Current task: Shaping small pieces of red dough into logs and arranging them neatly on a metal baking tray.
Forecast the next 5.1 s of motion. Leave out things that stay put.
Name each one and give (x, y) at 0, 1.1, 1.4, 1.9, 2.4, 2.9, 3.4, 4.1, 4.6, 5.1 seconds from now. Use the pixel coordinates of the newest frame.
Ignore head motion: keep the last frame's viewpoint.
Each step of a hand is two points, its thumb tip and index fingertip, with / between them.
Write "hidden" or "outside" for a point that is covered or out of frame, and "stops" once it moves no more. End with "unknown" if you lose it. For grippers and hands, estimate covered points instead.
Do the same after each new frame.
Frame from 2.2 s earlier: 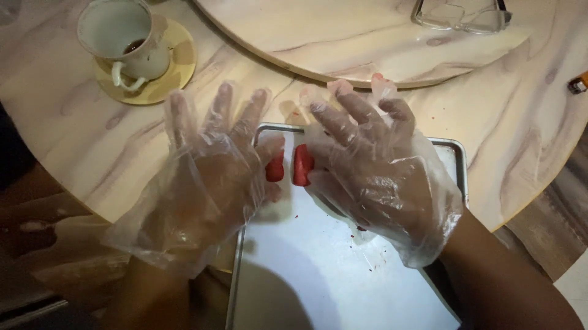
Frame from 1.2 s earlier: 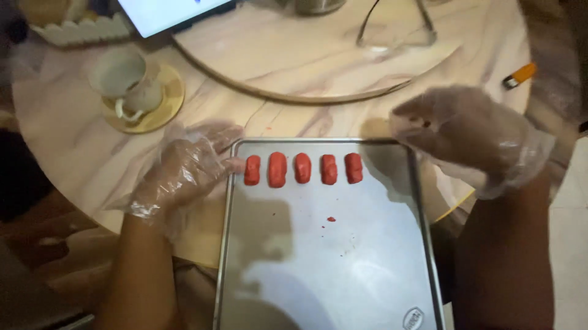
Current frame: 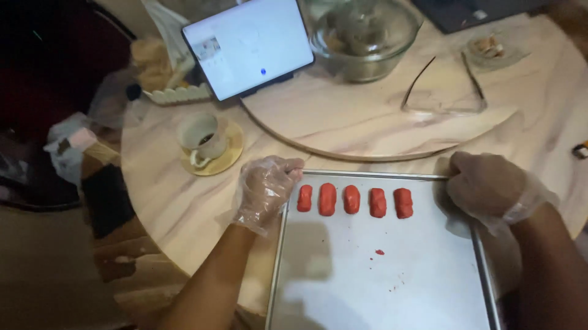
metal baking tray: (381, 266) (376, 268) (379, 262) (377, 256) (377, 255) (376, 258) (375, 272) stops
left hand: (298, 172)/(301, 171) (298, 173)/(304, 176) (301, 171)/(304, 169) (297, 173)/(300, 174) (296, 172)/(295, 174) (294, 175)/(297, 178) (308, 172)/(296, 171) (311, 204)/(326, 182) (330, 218)/(335, 190) (277, 176)/(317, 160)
right hand: (463, 183)/(458, 182) (453, 179)/(450, 175) (462, 182)/(461, 180) (458, 183)/(456, 181) (456, 183)/(454, 179) (457, 183)/(456, 179) (452, 177)/(457, 170) (460, 182)/(458, 182) stops

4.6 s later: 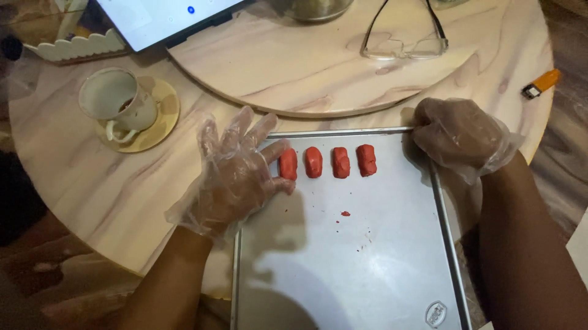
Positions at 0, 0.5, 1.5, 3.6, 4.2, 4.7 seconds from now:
metal baking tray: (344, 234) (342, 233) (347, 233) (334, 258) stops
thick red dough log: (288, 164) (290, 162) (286, 168) (280, 230) (277, 229) (286, 229)
left hand: (288, 188)/(292, 154) (217, 144)/(265, 120) (250, 155)/(248, 159) (258, 209)/(269, 203) (271, 223)/(280, 213) (249, 225)/(279, 211)
right hand: (428, 132)/(424, 132) (427, 133)/(425, 133) (416, 121)/(408, 135) (290, 255)/(281, 255) (275, 254)/(265, 259) (285, 238)/(300, 267)

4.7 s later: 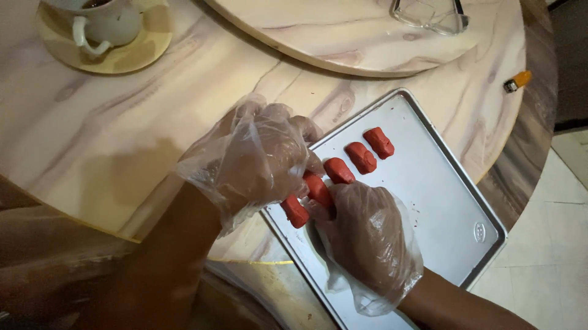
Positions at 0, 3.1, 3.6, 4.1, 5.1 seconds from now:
left hand: (293, 181)/(314, 170) (284, 150)/(298, 162) (285, 145)/(320, 184) (294, 127)/(320, 161) (294, 114)/(308, 153)
right hand: (319, 200)/(337, 229) (410, 216)/(391, 180) (377, 199)/(373, 210) (324, 213)/(331, 220) (330, 210)/(325, 224)

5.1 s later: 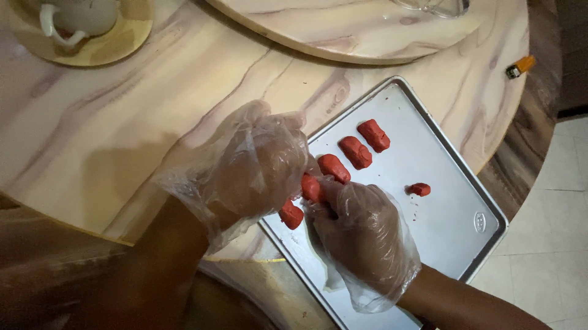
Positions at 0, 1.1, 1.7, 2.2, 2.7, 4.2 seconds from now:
thick red dough log: (312, 189) (332, 192) (327, 189) (330, 191) (310, 189) (310, 189)
small red dough lump: (419, 190) hidden hidden hidden (415, 204) hidden
left hand: (289, 105)/(303, 147) (301, 117)/(334, 142) (284, 114)/(326, 123) (305, 128)/(330, 153) (292, 156)/(297, 146) (280, 136)/(296, 146)
right hand: (327, 206)/(322, 220) (447, 200)/(418, 200) (422, 189)/(408, 218) (393, 246)/(403, 203) (414, 186)/(425, 237) (385, 195)/(406, 250)

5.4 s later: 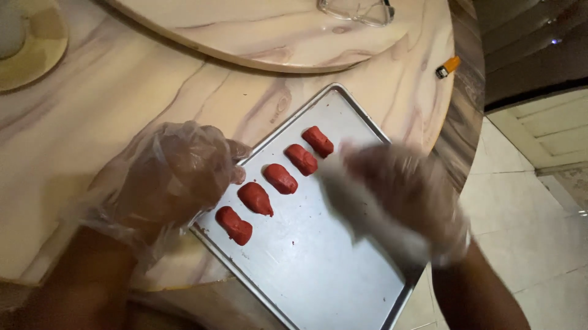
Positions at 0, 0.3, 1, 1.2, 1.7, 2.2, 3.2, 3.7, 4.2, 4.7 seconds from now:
left hand: (237, 161)/(244, 156) (233, 162)/(247, 160) (236, 166)/(230, 170) (242, 167)/(243, 171) (243, 167)/(249, 158) (245, 166)/(248, 162) (214, 157)/(236, 155) (214, 151)/(239, 154) (227, 149)/(242, 159) (232, 151)/(244, 158)
right hand: (357, 160)/(346, 176) (337, 119)/(329, 114) (337, 120)/(331, 120) (340, 127)/(331, 133) (338, 113)/(328, 110) (331, 118)/(323, 118) (351, 126)/(328, 106) (325, 118)/(317, 122) (320, 112)/(316, 116) (335, 167)/(331, 168)

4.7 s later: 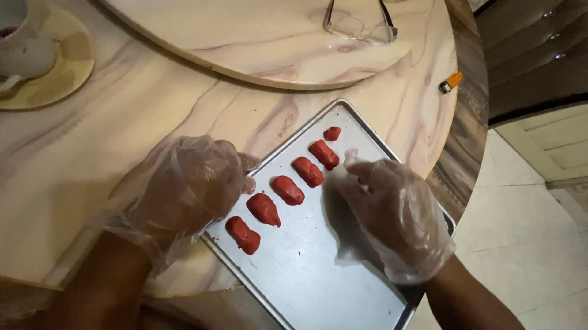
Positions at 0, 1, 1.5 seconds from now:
thick red dough log: (264, 209) (268, 227) (272, 232)
left hand: (243, 163)/(254, 169) (263, 198)/(275, 173) (253, 187)/(276, 169)
right hand: (341, 179)/(337, 179) (311, 251)/(322, 247) (287, 243)/(291, 246)

